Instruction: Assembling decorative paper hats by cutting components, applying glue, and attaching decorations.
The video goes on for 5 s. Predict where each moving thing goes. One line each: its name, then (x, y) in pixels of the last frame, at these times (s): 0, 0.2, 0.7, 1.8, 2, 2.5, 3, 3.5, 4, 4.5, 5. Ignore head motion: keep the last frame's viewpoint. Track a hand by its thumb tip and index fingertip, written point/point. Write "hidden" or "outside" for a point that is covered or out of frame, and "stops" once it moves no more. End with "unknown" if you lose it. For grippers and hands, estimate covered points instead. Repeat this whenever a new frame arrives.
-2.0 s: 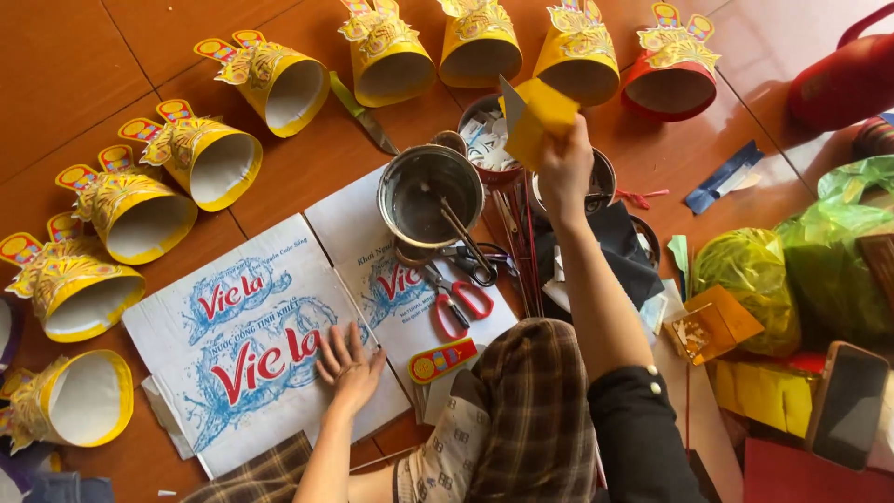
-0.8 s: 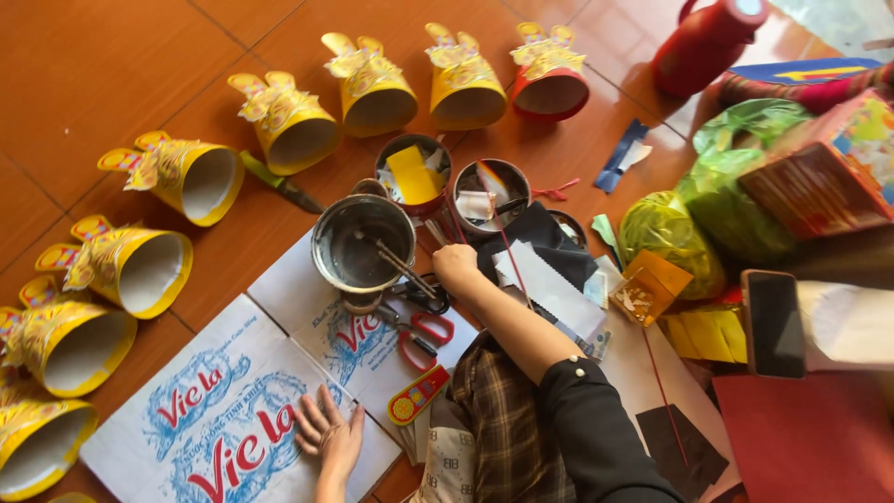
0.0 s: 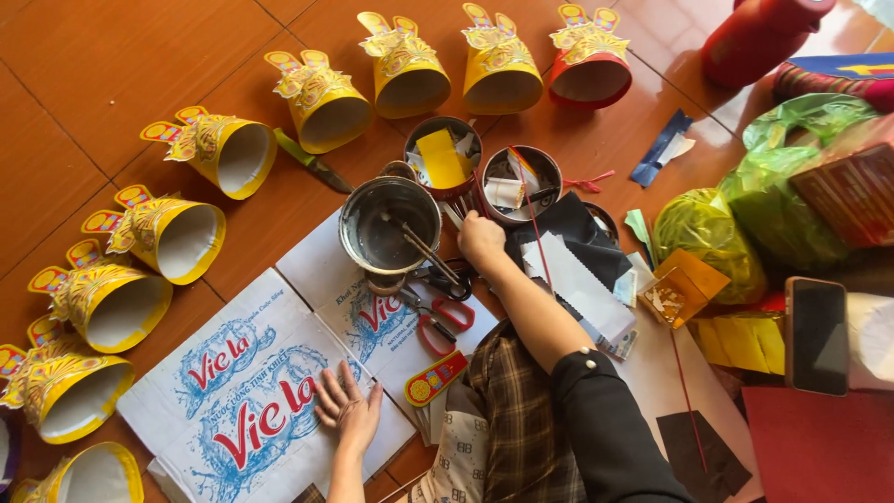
folded white and gold paper strips: (457, 212) (455, 221) (441, 147) stops
bunch of black, white and purple paper sheets: (576, 263) (576, 263) (576, 263) (576, 263) (576, 263) (576, 263) (576, 263) (576, 263) (566, 250) (567, 244) (573, 240)
left hand: (379, 382)/(340, 361) (378, 381)/(340, 360) (379, 384)/(339, 364) (380, 382)/(340, 360) (380, 383)/(340, 360) (380, 381)/(340, 358) (380, 375)/(341, 353) (374, 366)/(338, 344) (346, 389)/(344, 375) (358, 395)/(360, 383) (356, 391)/(360, 380)
right hand: (464, 233)/(475, 228) (466, 239)/(471, 247) (448, 165)/(451, 156) (433, 232)/(426, 226) (436, 233)/(433, 229) (521, 183)/(528, 164) (515, 231)/(508, 220) (565, 307)/(588, 267) (564, 269)/(562, 263) (558, 249)/(552, 236) (570, 228)/(583, 214)

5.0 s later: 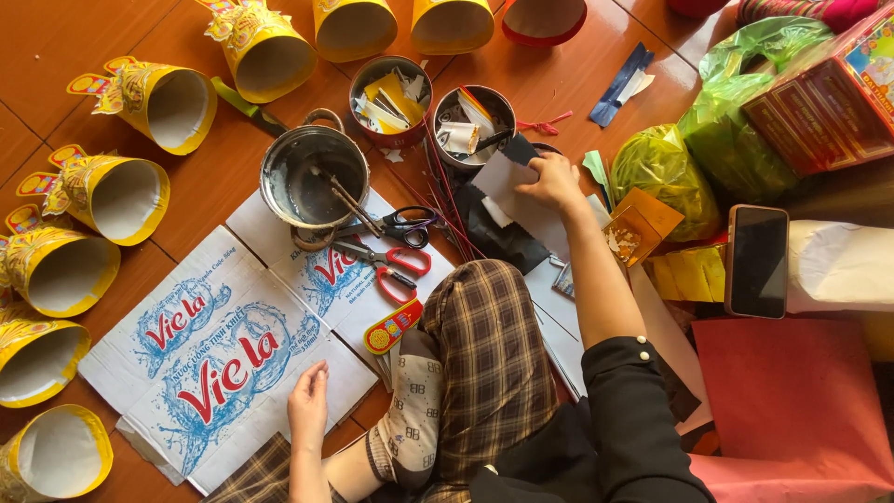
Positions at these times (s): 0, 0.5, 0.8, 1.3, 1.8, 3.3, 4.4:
bunch of black, white and purple paper sheets: (514, 198) (499, 207) (500, 208) (505, 261) (294, 436) outside outside
left hand: (321, 375)/(325, 365) (323, 375)/(325, 365) (324, 377)/(327, 366) (363, 375)/(367, 354) (281, 445)/(296, 417) (290, 468)/(314, 454) outside
right hand: (518, 191)/(530, 176) (510, 212)/(511, 199) (496, 206)/(515, 201) (514, 245)/(525, 233) (357, 420)/(357, 409) (340, 439)/(345, 423) (343, 502)/(321, 469)

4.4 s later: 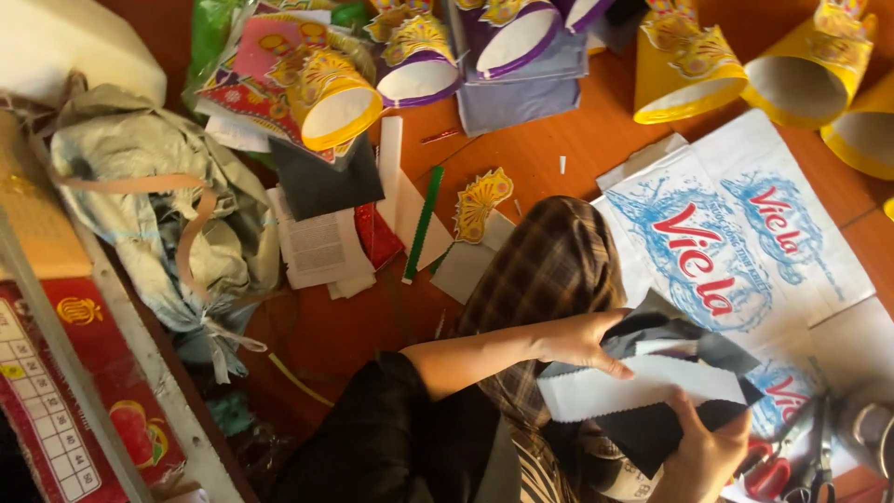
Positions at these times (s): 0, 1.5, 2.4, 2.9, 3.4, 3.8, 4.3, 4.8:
stack of red-yellow cutouts with grey backs: (747, 435) (747, 435) (728, 405) (754, 399) (764, 374) (695, 344) (689, 356) (685, 350)
grey card cutouts: hidden hidden hidden hidden outside outside (843, 482) (877, 474)
left hand: (624, 381)/(648, 331) (449, 205)/(440, 187) (683, 410)/(690, 388) (702, 405)/(704, 381) (752, 386)/(770, 360) (709, 358)/(702, 326) (701, 370)/(698, 344) (708, 356)/(683, 328)
right hand: (678, 395)/(720, 385) (785, 497)/(782, 491) (791, 454)/(796, 466) (801, 440)/(814, 443) (775, 388)/(783, 397) (694, 370)/(694, 366) (739, 428)/(737, 421) (739, 408)/(755, 406)

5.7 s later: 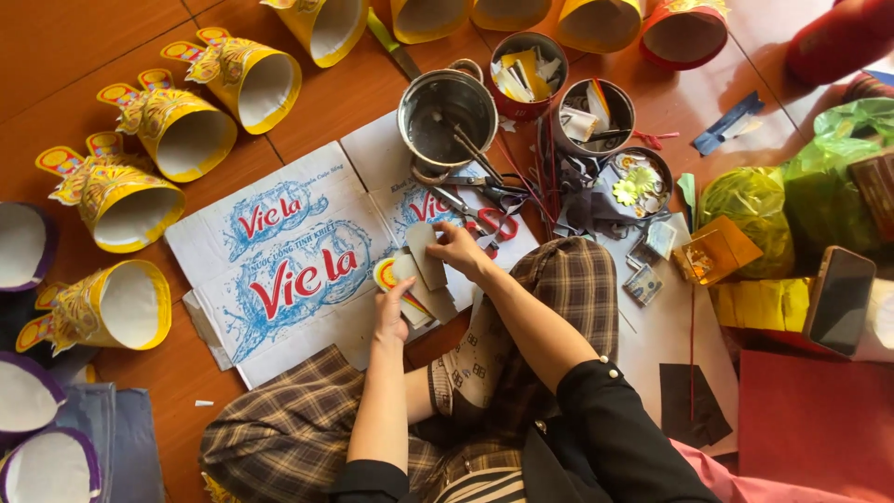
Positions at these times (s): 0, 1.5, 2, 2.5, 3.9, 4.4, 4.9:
stack of red-yellow cutouts with grey backs: (407, 286) (350, 283) (330, 316) (166, 473) hidden hidden hidden
yellow fan-shaped paper ornament: (211, 499) (211, 499) (211, 499) (211, 499) (199, 495) outside outside
left hand: (415, 281)/(400, 275) (386, 286)/(322, 271) (350, 309)/(339, 295) (174, 492)/(145, 458) (212, 499)/outside outside outside
right hand: (425, 247)/(429, 228) (354, 301)/(345, 275) (347, 331)/(338, 314) (346, 334)/(336, 321) (359, 340)/(354, 336) (365, 350)/(358, 343) (374, 358)/(369, 340)

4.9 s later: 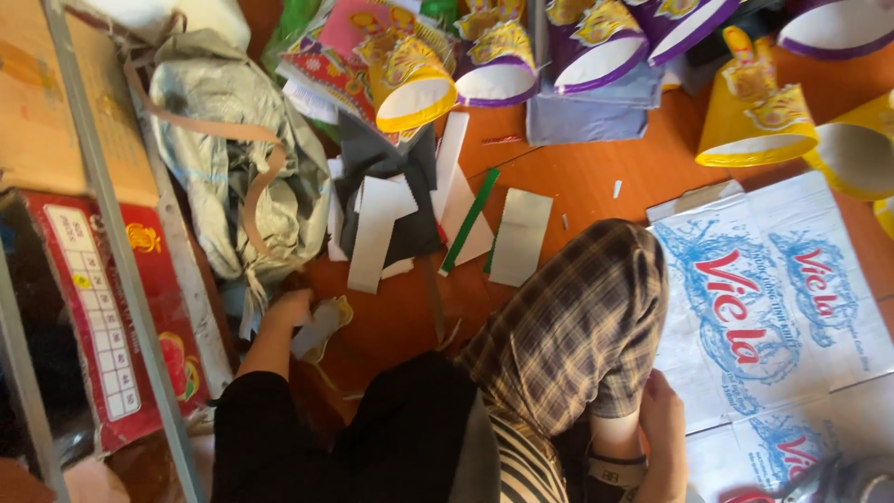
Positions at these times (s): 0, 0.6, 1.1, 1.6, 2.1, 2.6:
yellow decorated paper hat: (408, 81) (412, 87) (505, 86) (879, 366) (846, 414) (843, 419)
left hand: (311, 325)/(309, 306) (412, 134)/(403, 122) (468, 163)/(462, 125) (761, 337)/(768, 293) (698, 384)/(729, 380) (768, 325)/(764, 311)
right hand: (636, 380)/(643, 371) (627, 392)/(629, 382) (643, 347)/(642, 336) (801, 373)/(797, 358) (796, 438)/(768, 423) (756, 441)/(748, 423)

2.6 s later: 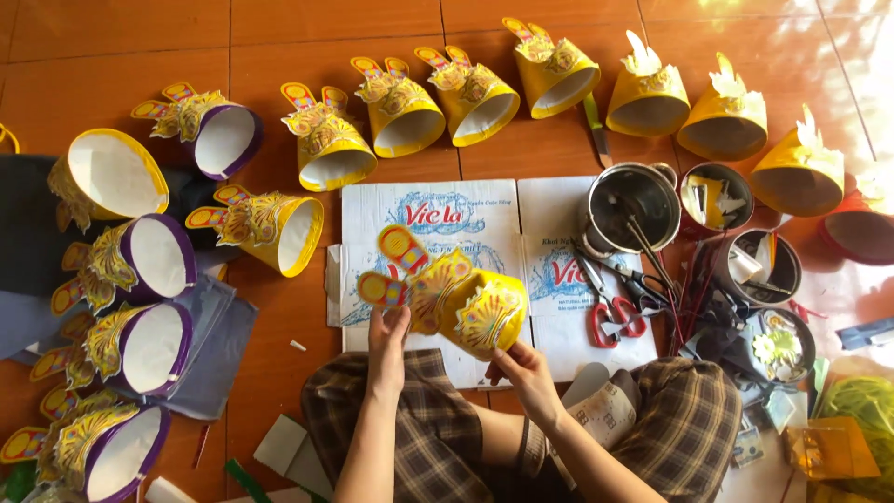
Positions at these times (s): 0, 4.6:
left hand: (405, 313)/(401, 302) outside

